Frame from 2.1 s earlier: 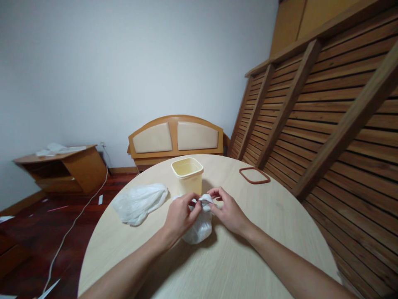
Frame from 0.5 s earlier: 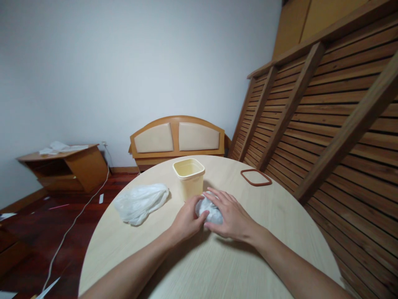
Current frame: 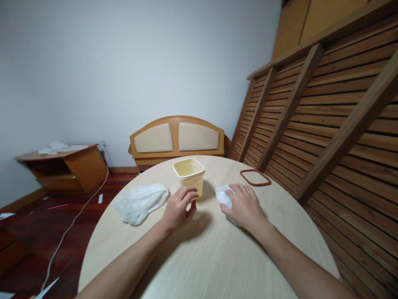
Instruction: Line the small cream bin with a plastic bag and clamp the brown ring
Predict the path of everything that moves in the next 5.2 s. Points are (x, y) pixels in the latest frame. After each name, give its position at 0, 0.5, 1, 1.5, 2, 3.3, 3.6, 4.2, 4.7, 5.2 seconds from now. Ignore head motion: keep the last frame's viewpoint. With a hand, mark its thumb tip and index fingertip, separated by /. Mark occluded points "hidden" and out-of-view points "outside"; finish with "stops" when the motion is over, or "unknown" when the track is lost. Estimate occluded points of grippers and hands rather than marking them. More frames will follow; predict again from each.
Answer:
knotted white plastic bag: (226, 198) (258, 201) (281, 196) (299, 203) (284, 196) (274, 197) stops
small cream bin: (190, 176) (190, 179) (192, 182) (192, 184) (188, 184) (185, 181) (194, 188) (200, 187) (204, 180) (203, 171)
loose translucent white plastic bag: (141, 203) (141, 203) (141, 203) (141, 203) (141, 203) (141, 203) (141, 203) (141, 203) (137, 201) (175, 221)
left hand: (193, 201)/(199, 197) (184, 190)/(186, 176) (183, 189)/(187, 182) (184, 188)/(188, 182) (182, 188)/(187, 182) (180, 186)/(185, 181) (185, 190)/(191, 185) (170, 188)/(171, 180) (164, 191)/(166, 191) (189, 197)/(190, 198)
right hand: (222, 203)/(224, 193) (237, 198)/(236, 191) (256, 190)/(256, 184) (268, 190)/(269, 190) (252, 184)/(259, 182) (214, 177)/(212, 170) (206, 209)/(214, 174) (207, 205)/(209, 182) (210, 195)/(219, 174) (215, 190)/(219, 185)

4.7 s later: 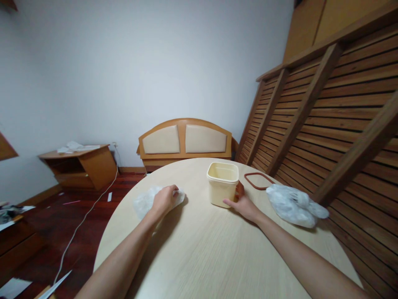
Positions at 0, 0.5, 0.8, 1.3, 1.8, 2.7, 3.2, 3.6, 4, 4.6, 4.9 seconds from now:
small cream bin: (223, 184) (227, 175) stops
loose translucent white plastic bag: (150, 201) (190, 222) (200, 221) (221, 208) (215, 206) (215, 213) (219, 212) (223, 215) (228, 224) (221, 225) (220, 229)
left hand: (176, 193)/(178, 193) (203, 200)/(203, 201) (211, 203)/(212, 202) (210, 207)/(210, 198) (201, 191)/(200, 192) (209, 202)/(216, 201) (206, 200)/(206, 189) (201, 190)/(201, 191) (196, 188)/(196, 187) (197, 194)/(197, 187) (208, 203)/(206, 208)
right hand: (224, 199)/(232, 178) (230, 195)/(234, 189) (220, 213)/(216, 206) (233, 190)/(234, 184) (231, 200)/(229, 196) (218, 211)/(218, 194) (236, 191)/(231, 190) (240, 187)/(236, 184) (242, 187)/(239, 186) (226, 204)/(221, 192) (222, 216)/(215, 200)

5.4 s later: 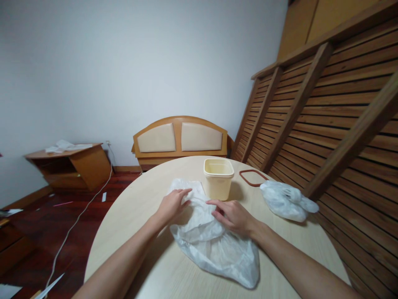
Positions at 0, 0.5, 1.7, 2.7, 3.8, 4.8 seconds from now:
small cream bin: (218, 179) (218, 179) (218, 179) (218, 179) (218, 179) (202, 178)
loose translucent white plastic bag: (210, 235) (207, 233) (217, 233) (191, 233) (222, 233) (245, 159)
left hand: (189, 201)/(192, 191) (183, 190)/(187, 190) (184, 191)/(187, 177) (186, 203)/(186, 199) (201, 185)/(207, 175) (200, 175)/(200, 177)
right hand: (213, 213)/(206, 205) (212, 223)/(206, 205) (222, 202)/(217, 194) (194, 259)/(187, 234) (214, 219)/(209, 214) (250, 141)/(238, 138)

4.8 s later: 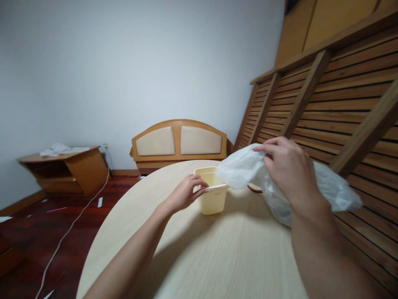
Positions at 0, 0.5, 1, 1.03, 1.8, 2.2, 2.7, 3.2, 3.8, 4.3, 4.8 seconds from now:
small cream bin: (212, 192) (222, 198) stops
loose translucent white plastic bag: (261, 173) (241, 164) (238, 171) (237, 171) (234, 181) (234, 182) (228, 183) (230, 182) (232, 180) (236, 183) (241, 198)
left hand: (209, 190)/(209, 191) (213, 189)/(212, 183) (209, 184)/(208, 170) (209, 184)/(208, 169) (214, 185)/(215, 178) (221, 190)/(218, 173) (223, 193)/(221, 174) (213, 183)/(214, 183) (225, 190)/(228, 186) (225, 197)/(226, 184) (209, 192)/(213, 192)
right hand: (267, 153)/(253, 149) (257, 156)/(243, 147) (252, 161)/(240, 163) (253, 161)/(241, 163) (241, 173)/(229, 173) (243, 173)/(229, 172) (231, 176)/(222, 174) (231, 184)/(223, 170) (234, 178)/(230, 176) (232, 184)/(228, 184) (237, 198)/(227, 183)

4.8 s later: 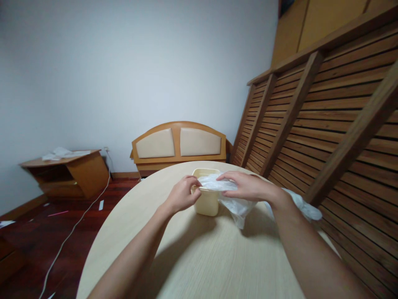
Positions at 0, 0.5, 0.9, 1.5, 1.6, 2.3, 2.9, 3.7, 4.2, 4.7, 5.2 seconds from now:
small cream bin: (206, 196) (215, 207) stops
loose translucent white plastic bag: (228, 194) (226, 199) (215, 202) (214, 198) (220, 198) (223, 201) (217, 195) (217, 194) (210, 196) (206, 198) (205, 197)
left hand: (199, 190)/(203, 189) (202, 184)/(204, 186) (192, 180)/(194, 182) (187, 178)/(191, 177) (185, 175)/(190, 171) (218, 200)/(212, 175) (197, 184)/(198, 177) (217, 190)/(208, 176) (192, 178)/(195, 174) (188, 175)/(190, 176) (187, 173)/(189, 175)
right hand: (222, 194)/(216, 181) (217, 193)/(212, 181) (227, 208)/(216, 183) (228, 184)/(226, 179) (228, 176)/(227, 174) (215, 185)/(213, 175) (225, 185)/(220, 174) (215, 174)/(215, 175) (221, 194)/(214, 180) (221, 208)/(227, 200) (222, 207)/(223, 208)

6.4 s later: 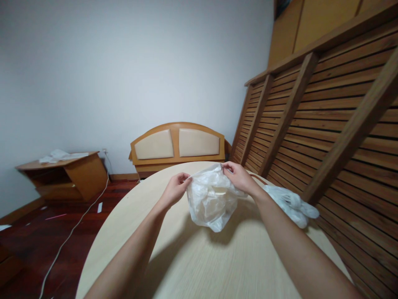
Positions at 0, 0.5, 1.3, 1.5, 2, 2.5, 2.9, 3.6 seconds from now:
loose translucent white plastic bag: (212, 197) (213, 203) (213, 206) (212, 205) (211, 205) (211, 209) stops
left hand: (195, 178)/(192, 181) (195, 178)/(191, 181) (195, 179)/(191, 188) (191, 179)/(191, 188) (188, 188)/(185, 192) (196, 182)/(195, 180) (193, 184)/(192, 183) (195, 183)/(195, 180)
right hand: (222, 169)/(218, 168) (222, 168)/(222, 171) (226, 170)/(224, 172) (229, 166)/(227, 166) (228, 170)/(228, 167) (228, 181)/(225, 180) (227, 181)/(228, 182) (217, 180)/(214, 179)

